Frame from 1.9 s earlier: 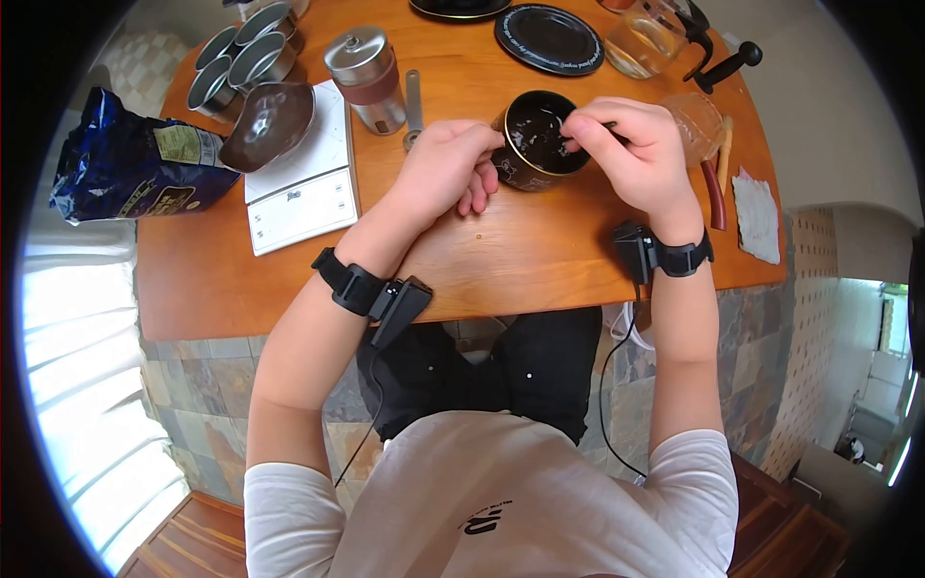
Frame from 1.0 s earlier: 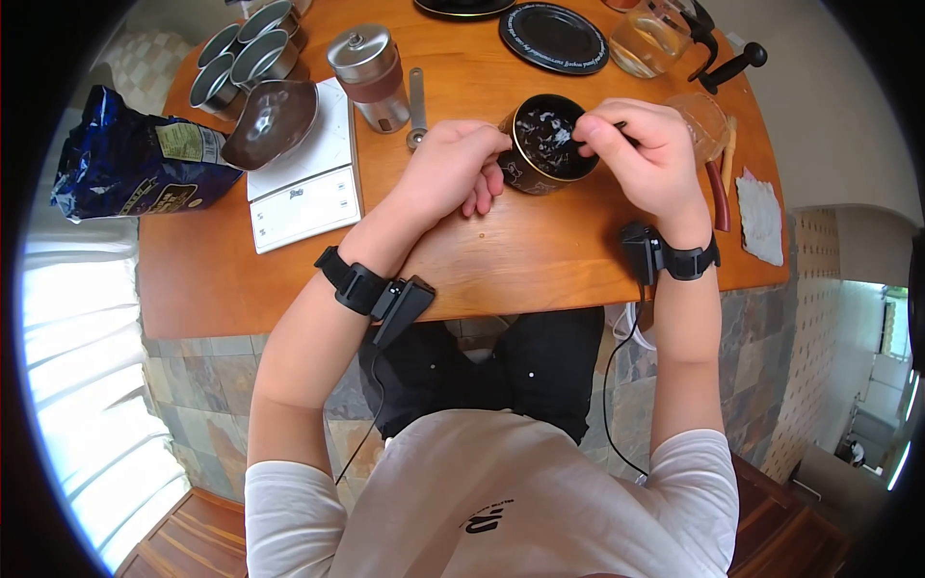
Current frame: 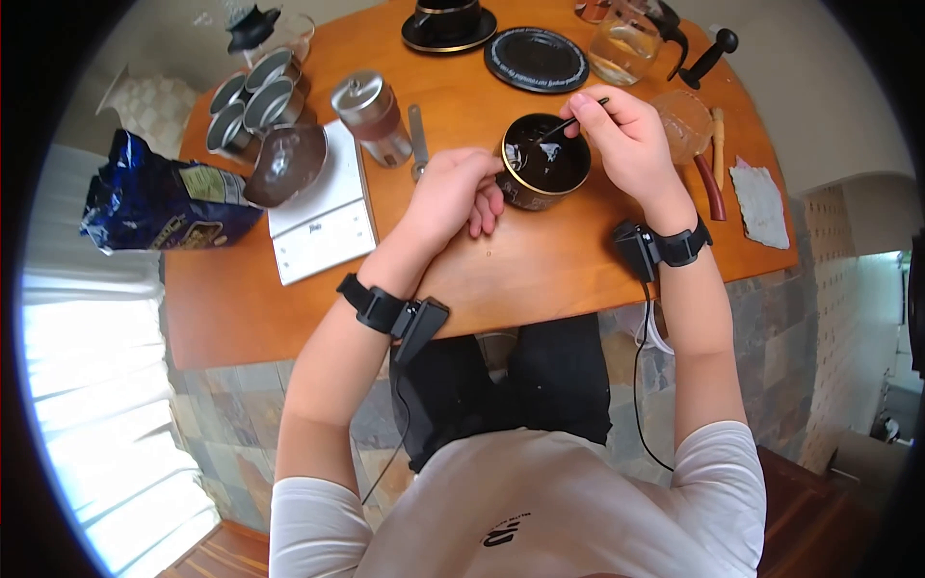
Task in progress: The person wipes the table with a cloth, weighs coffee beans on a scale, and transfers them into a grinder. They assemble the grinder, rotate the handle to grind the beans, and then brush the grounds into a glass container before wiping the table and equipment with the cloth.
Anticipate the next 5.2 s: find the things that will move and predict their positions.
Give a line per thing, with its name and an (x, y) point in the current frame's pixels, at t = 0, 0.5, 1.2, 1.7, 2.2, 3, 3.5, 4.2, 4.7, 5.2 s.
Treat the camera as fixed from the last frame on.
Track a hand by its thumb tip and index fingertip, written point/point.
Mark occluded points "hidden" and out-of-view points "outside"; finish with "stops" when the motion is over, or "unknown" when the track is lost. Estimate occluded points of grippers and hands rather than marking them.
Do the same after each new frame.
black cup with gold rim: (543, 162) (534, 151) (534, 149) (532, 152) (530, 150) (528, 149) (525, 140) (523, 137) (524, 138) (530, 146)
gold spoon with black handle: (564, 126) (566, 114) (564, 125) (595, 95) (573, 129) (581, 105) (571, 132) (570, 130) (560, 117) (563, 118)
left hand: (492, 159)/(485, 189) (484, 154)/(476, 181) (485, 153)/(479, 183) (484, 151)/(485, 181) (485, 152)/(481, 183) (483, 152)/(474, 183) (479, 149)/(480, 175) (480, 148)/(490, 171) stops
right hand: (575, 103)/(562, 115) (583, 102)/(574, 105) (572, 92)/(562, 115) (660, 80)/(630, 80) (581, 109)/(580, 113) (633, 88)/(611, 86) (574, 110)/(568, 116) (576, 114)/(574, 110) (578, 107)/(576, 104) (572, 102)/(565, 105)

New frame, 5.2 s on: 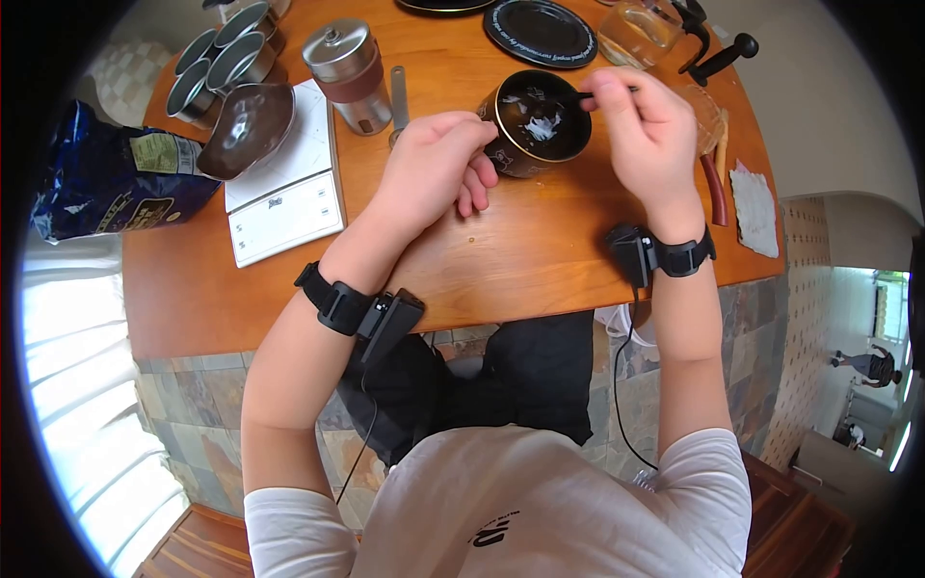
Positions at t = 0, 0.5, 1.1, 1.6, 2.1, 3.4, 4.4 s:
black cup with gold rim: (538, 123) (537, 123) (536, 123) (538, 127) (526, 105) (749, 376) (709, 305)
gold spoon with black handle: (581, 97) (593, 104) (593, 106) (572, 103) (599, 71) (766, 404) (727, 313)
left hand: (484, 122)/(485, 155) (484, 122)/(470, 156) (482, 122)/(473, 155) (484, 122)/(473, 157) (470, 109)/(457, 145) (736, 372)/(723, 384) (704, 309)/(690, 310)
right hand: (596, 80)/(585, 82) (602, 78)/(592, 82) (605, 78)/(594, 81) (590, 91)/(577, 90) (663, 73)/(631, 62) (778, 423)/(778, 412) (738, 317)/(729, 313)

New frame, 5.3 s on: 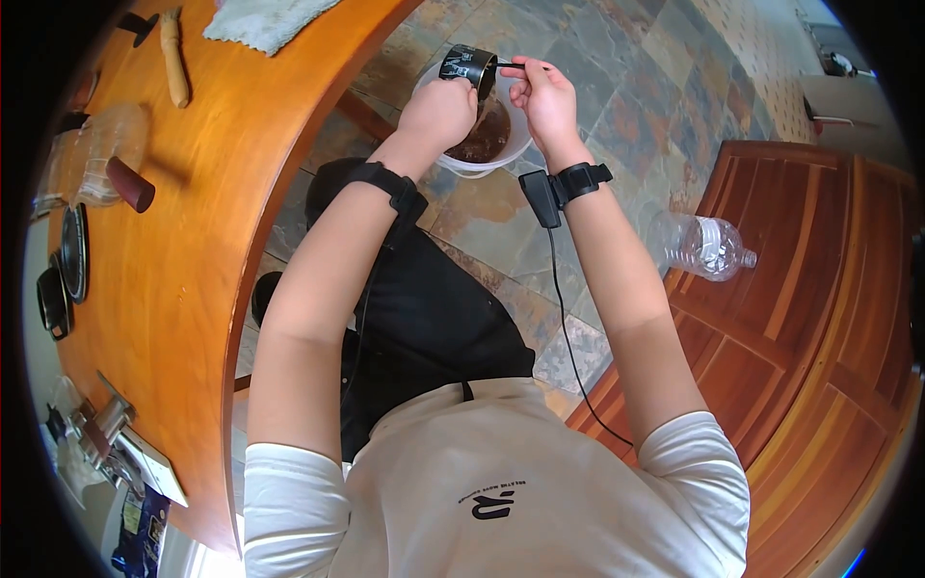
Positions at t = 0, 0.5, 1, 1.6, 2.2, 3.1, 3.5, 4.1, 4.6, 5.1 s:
black cup with gold rim: (468, 69) (501, 44) (502, 36) (519, 49) (538, 40) (561, 164) (387, 432) hidden (47, 287) (50, 277)
gold spoon with black handle: (507, 65) (536, 73) (593, 91) (555, 66) (558, 74) hidden hidden hidden hidden hidden
left hand: (474, 92)/(461, 100) (487, 79)/(478, 75) (469, 79)/(470, 68) (506, 85)/(493, 86) (494, 83)/(496, 71) (550, 172)/(551, 197) (354, 455)/(403, 431) (70, 442)/(89, 452) (44, 301)/(53, 309) (52, 289)/(63, 292)
right hand: (529, 60)/(514, 60) (575, 78)/(558, 74) (634, 113)/(617, 101) (583, 72)/(567, 63) (581, 77)/(563, 67) (626, 153)/(614, 145) (628, 294)/(591, 228) (107, 348)/(128, 349) (127, 369)/(165, 361) (134, 361)/(168, 353)

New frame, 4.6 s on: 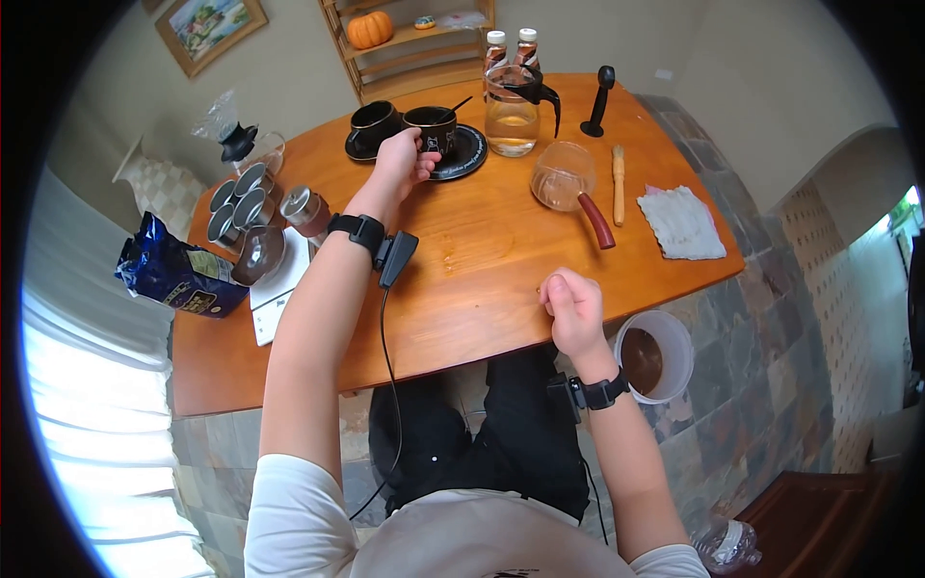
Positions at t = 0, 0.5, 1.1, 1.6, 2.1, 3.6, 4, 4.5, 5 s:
grey and pink cloth: (681, 223) (681, 223) (681, 223) (681, 223) (681, 223) (540, 300) (462, 245) (503, 291) (451, 240)
left hand: (415, 128)/(417, 143) (430, 139)/(433, 154) (425, 146)/(406, 159) (421, 255)/(412, 271) (427, 260)/(421, 297) (364, 237)/(388, 270) (358, 243)/(388, 273) (314, 237)/(337, 267) (267, 346)/(287, 364)
right hand: (554, 277)/(548, 302) (544, 278)/(549, 302) (531, 281)/(550, 305) (517, 290)/(532, 306) (549, 280)/(556, 299) (520, 304)/(553, 269) (444, 256)/(464, 215) (485, 311)/(486, 264) (416, 244)/(436, 204)

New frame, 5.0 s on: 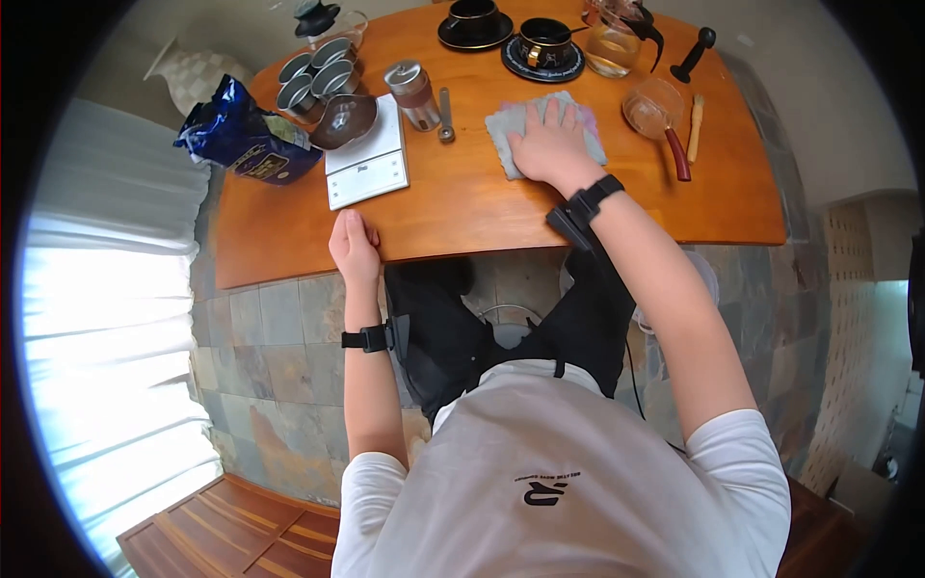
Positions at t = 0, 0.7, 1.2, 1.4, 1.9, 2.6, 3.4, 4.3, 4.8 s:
grey and pink cloth: (545, 136) (571, 181) (512, 220) (592, 200) (407, 238) (401, 233) (662, 231) (491, 118) (465, 172)
left hand: (348, 209)/(365, 228) (346, 212)/(367, 228) (323, 243)/(335, 225) (319, 246)/(336, 227) (282, 255)/(298, 219) (233, 237)/(239, 231) (240, 241)/(250, 234) (249, 238)/(256, 238) (250, 236)/(256, 236)
right hand: (513, 133)/(534, 101) (542, 187)/(557, 149) (485, 230)/(494, 196) (560, 187)/(586, 161) (386, 263)/(385, 227) (363, 268)/(366, 226) (650, 222)/(666, 198) (457, 121)/(462, 92) (429, 189)/(440, 150)

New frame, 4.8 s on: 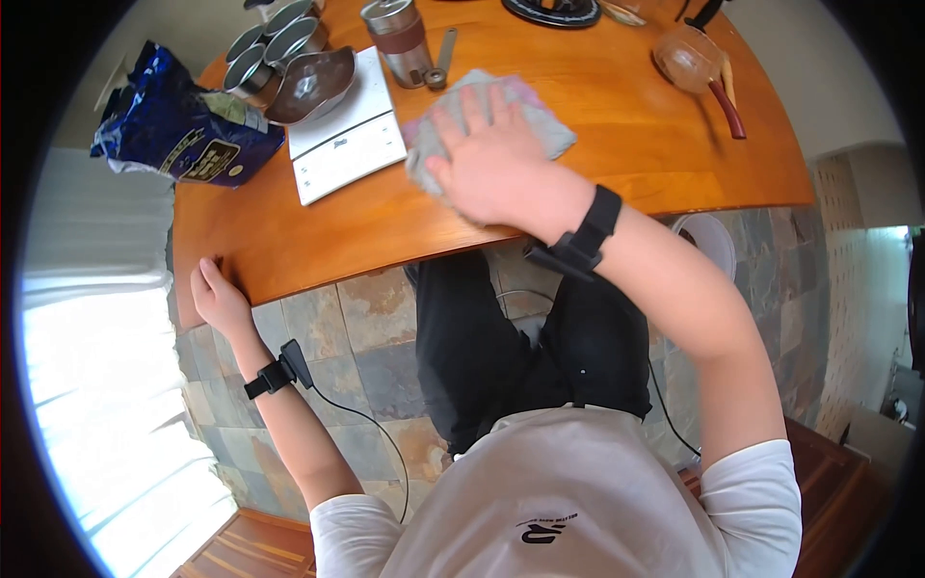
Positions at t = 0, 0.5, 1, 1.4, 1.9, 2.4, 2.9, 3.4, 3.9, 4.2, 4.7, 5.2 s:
grey and pink cloth: (486, 133) (542, 195) (355, 236) (629, 195) (580, 193) (766, 195) (763, 118) (772, 157) (706, 197) (583, 122) (591, 179) (568, 201)
left hand: (205, 259)/(215, 257) (202, 261)/(214, 258) (202, 261)/(215, 257) (198, 266)/(211, 258) (196, 269)/(205, 262) (191, 271)/(198, 265) (196, 270)/(208, 265) (200, 264)/(211, 259) stops
right hand: (438, 159)/(447, 108) (510, 223)/(509, 165) (324, 284)/(314, 230) (590, 224)/(604, 170) (530, 230)/(546, 168) (751, 204)/(762, 176) (752, 107)/(755, 90) (758, 146)/(765, 127) (687, 203)/(701, 161) (552, 137)/(554, 88) (577, 209)/(558, 152) (535, 256)/(531, 187)

